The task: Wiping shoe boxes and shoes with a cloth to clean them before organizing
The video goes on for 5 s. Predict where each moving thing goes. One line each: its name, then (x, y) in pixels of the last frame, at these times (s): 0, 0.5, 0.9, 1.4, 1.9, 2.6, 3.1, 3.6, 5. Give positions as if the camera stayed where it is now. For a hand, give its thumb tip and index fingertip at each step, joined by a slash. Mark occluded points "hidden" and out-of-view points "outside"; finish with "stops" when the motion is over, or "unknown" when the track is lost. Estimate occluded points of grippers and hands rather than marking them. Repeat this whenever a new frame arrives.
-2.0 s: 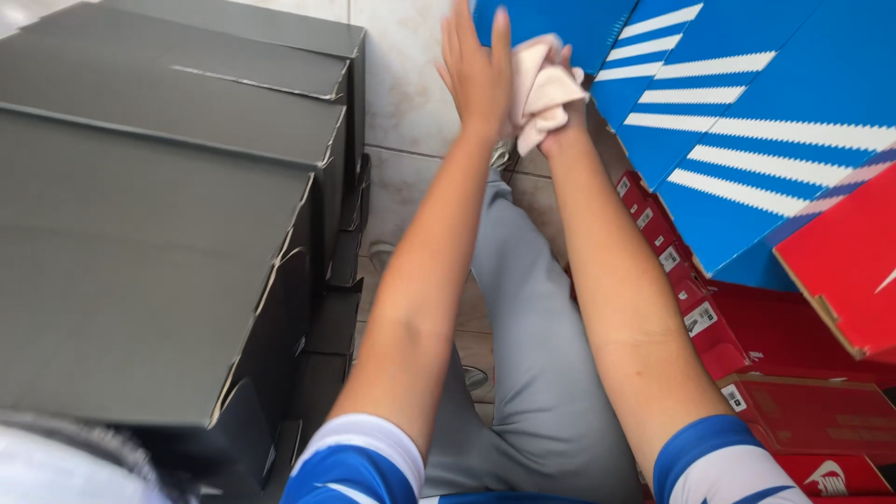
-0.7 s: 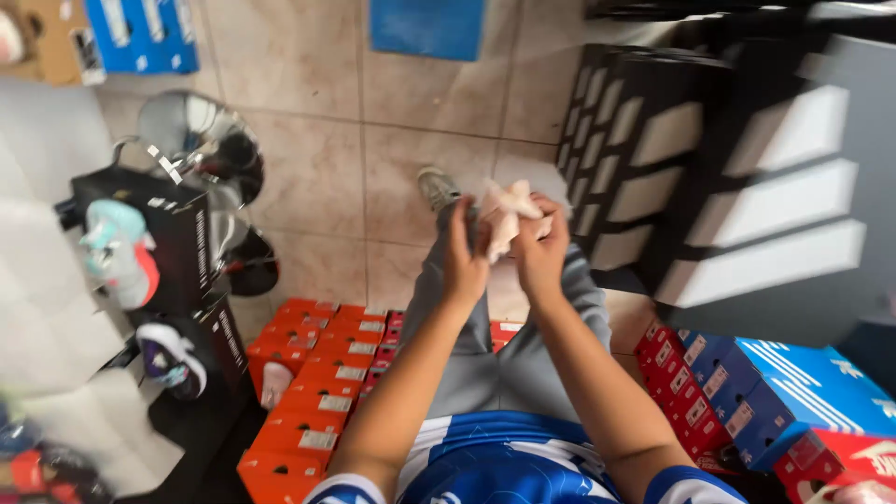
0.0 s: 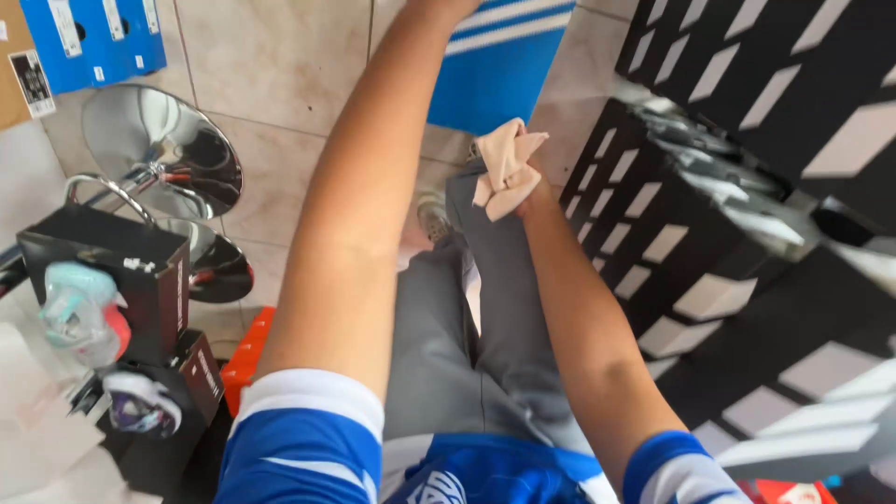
pale pink cloth: (507, 168) (543, 183) (530, 256) outside outside outside outside outside outside
blue Adidas shoe box: (502, 94) (497, 58) (481, 126) outside outside (879, 484) outside outside outside
right hand: (509, 157)/(505, 148) (534, 172)/(532, 161) (521, 245)/(522, 228) outside outside outside outside outside outside

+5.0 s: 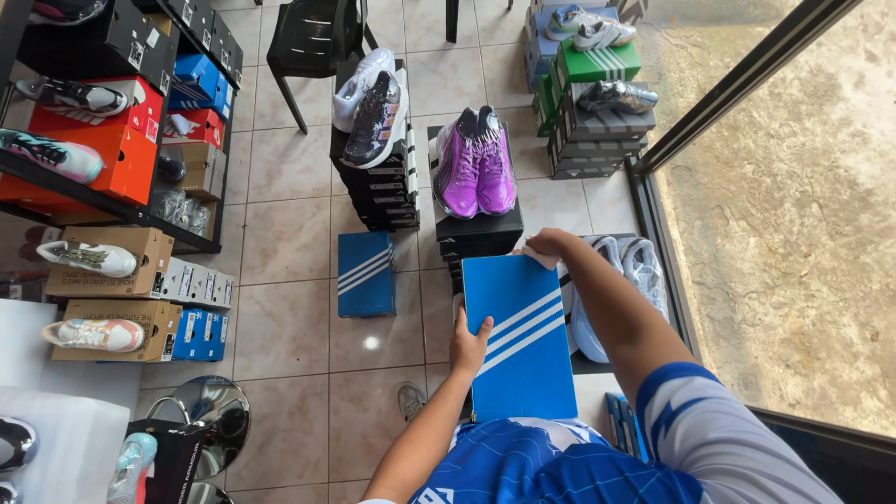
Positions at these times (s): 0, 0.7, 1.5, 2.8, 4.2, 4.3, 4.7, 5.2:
pale pink cloth: (538, 255) (545, 266) (516, 356) (545, 267) (436, 283) (430, 270) (420, 268) (454, 376)
blue Adidas shoe box: (518, 336) (517, 334) (517, 333) (511, 334) (449, 331) (446, 330) (441, 331) (439, 324)
left hand: (492, 316)/(464, 305) (468, 309)/(463, 300) (466, 313)/(462, 298) (460, 315)/(455, 308) (388, 310)/(392, 288) (394, 313)/(398, 289) (380, 312)/(388, 289) (394, 300)/(398, 282)
right hand: (529, 251)/(541, 251) (512, 282)/(520, 251) (500, 397)/(480, 363) (532, 257)/(532, 263) (439, 276)/(454, 248) (414, 272)/(429, 241) (411, 267)/(440, 233) (455, 402)/(438, 369)

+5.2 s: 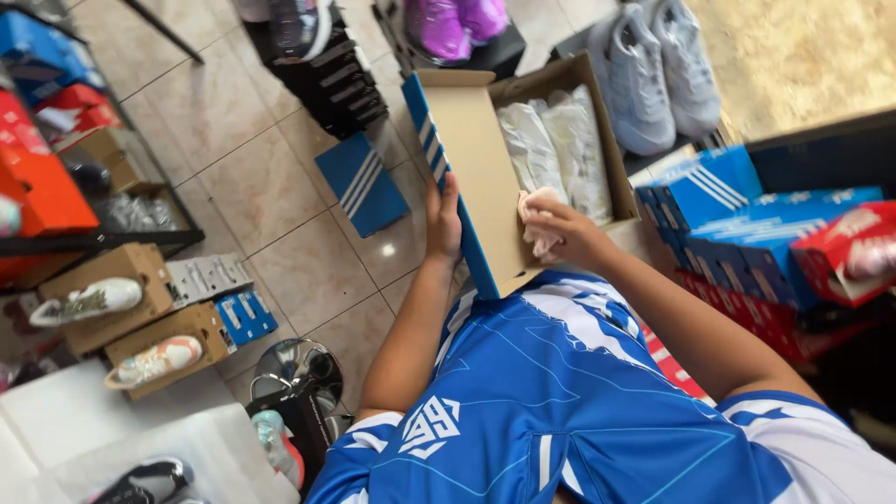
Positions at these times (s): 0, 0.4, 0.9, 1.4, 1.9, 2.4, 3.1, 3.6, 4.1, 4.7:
pale pink cloth: (539, 221) (667, 271) (611, 244) (633, 324) (707, 277) (667, 240) (722, 233) (685, 241) (631, 217) (450, 196)
blue Adidas shoe box: (518, 171) (580, 133) (568, 135) (717, 170) (800, 208) (732, 192) (745, 172) stops
left hand: (455, 170)/(441, 153) (542, 161)/(493, 130) (521, 166)/(499, 163) (674, 156)/(656, 113) (752, 201)/(738, 179) (702, 180)/(694, 168) (735, 223)/(725, 217) (699, 258)/(689, 241) (648, 223)/(638, 215) (455, 203)/(454, 193)
right hand: (547, 245)/(523, 222) (671, 219)/(673, 213) (612, 196)/(613, 195) (662, 295)/(654, 266) (730, 259)/(718, 272) (688, 234)/(679, 239) (739, 232)/(722, 229) (785, 288)/(775, 278) (793, 221)/(796, 236) (509, 113)/(495, 106)

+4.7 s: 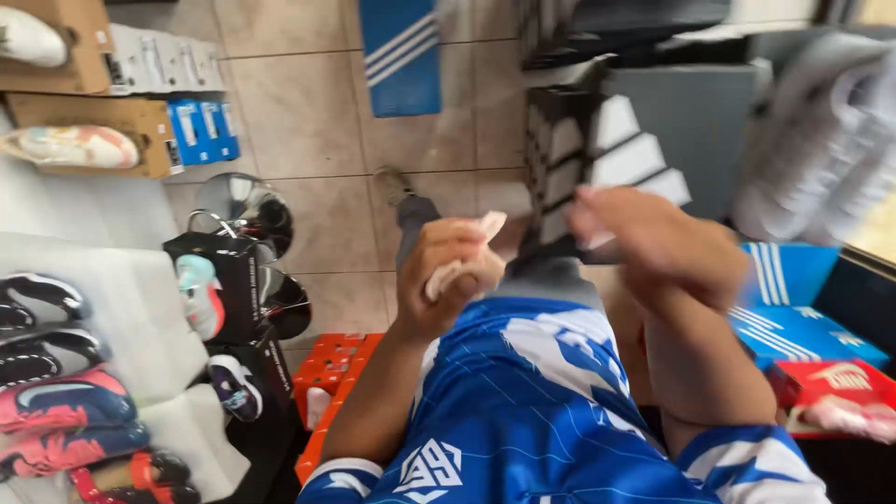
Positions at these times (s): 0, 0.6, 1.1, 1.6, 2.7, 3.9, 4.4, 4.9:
pale pink cloth: (466, 259) (440, 166) (425, 119) (429, 137) (678, 339) (714, 202) (747, 56) (740, 229)
blue Adidas shoe box: (400, 53) (400, 53) (390, 33) (352, 10) (746, 272) (722, 214) (714, 220) (733, 227)
left hand: (467, 281)/(475, 251) (398, 78)/(395, 72) (404, 17)/outside (345, 3)/outside (688, 112)/(681, 71) (697, 104)/(690, 85) (689, 99)/(678, 78) (702, 91)/(686, 75)
right hand: (644, 271)/(631, 252) (445, 150)/(440, 159) (434, 108)/(427, 109) (430, 125)/(421, 128) (691, 336)/(724, 313) (689, 198)/(717, 193) (768, 57)/(764, 55) (736, 230)/(713, 231)

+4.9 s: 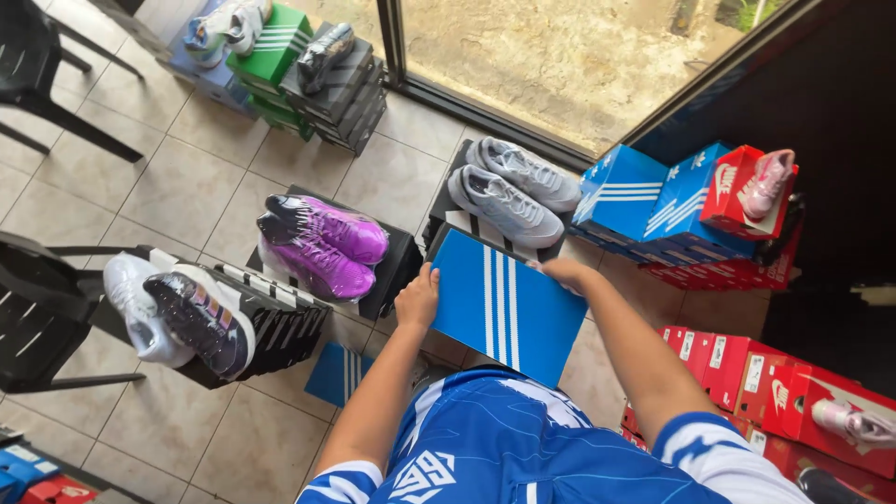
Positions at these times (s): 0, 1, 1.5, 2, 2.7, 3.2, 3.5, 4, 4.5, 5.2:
pale pink cloth: (536, 266) (475, 333) (589, 321) (559, 373) (483, 396) (468, 390) (409, 330) (538, 361) (631, 292) (472, 308)
blue Adidas shoe box: (504, 305) (505, 306) (501, 300) (493, 334) (475, 352) (494, 350) (500, 351) (498, 348) (503, 283) (511, 285)
left hand: (437, 272)/(430, 269) (438, 270)/(433, 266) (433, 269)/(430, 264) (378, 329)/(406, 304) (375, 397)/(379, 367) (390, 385)/(398, 353) (386, 383)/(390, 358) (396, 368)/(392, 344) (466, 289)/(444, 264) (436, 297)/(443, 279)
right hand: (533, 272)/(534, 277) (472, 352)/(458, 335) (588, 314)/(593, 306) (577, 386)/(561, 355) (511, 412)/(482, 399) (497, 413)/(477, 407) (421, 342)/(402, 326) (560, 367)/(549, 362) (641, 300)/(639, 281) (462, 328)/(450, 310)

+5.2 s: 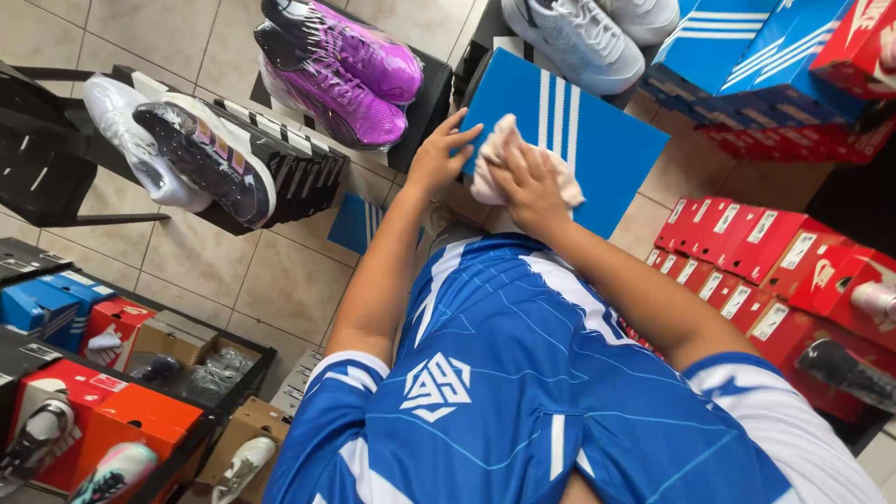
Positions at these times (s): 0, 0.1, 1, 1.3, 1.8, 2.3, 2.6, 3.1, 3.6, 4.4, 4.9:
pale pink cloth: (515, 165) (541, 171) (437, 161) (493, 203) (449, 150) (507, 74) (549, 132) (609, 198) (637, 179) (765, 232) (686, 136)
blue Adidas shoe box: (563, 140) (570, 140) (546, 153) (542, 154) (557, 177) (552, 170) (550, 159) (541, 164) (565, 167) (807, 93) (722, 48)
left hand: (472, 151)/(482, 128) (479, 145)/(491, 122) (437, 175)/(416, 173) (506, 219)/(484, 211) (476, 159)/(457, 141) (517, 68)/(502, 48) (559, 180)/(576, 146) (486, 149)/(463, 104) (511, 162)/(486, 133) (855, 66)/(815, 17) (737, 8)/outside
right hand: (502, 188)/(490, 167) (519, 190)/(515, 170) (576, 160)/(591, 101) (573, 160)/(593, 109) (580, 177)/(593, 124) (570, 167)/(589, 114) (582, 159)/(610, 99) (643, 190)/(640, 173) (646, 155)/(650, 142) (785, 202)/(782, 177) (709, 117)/(688, 128)

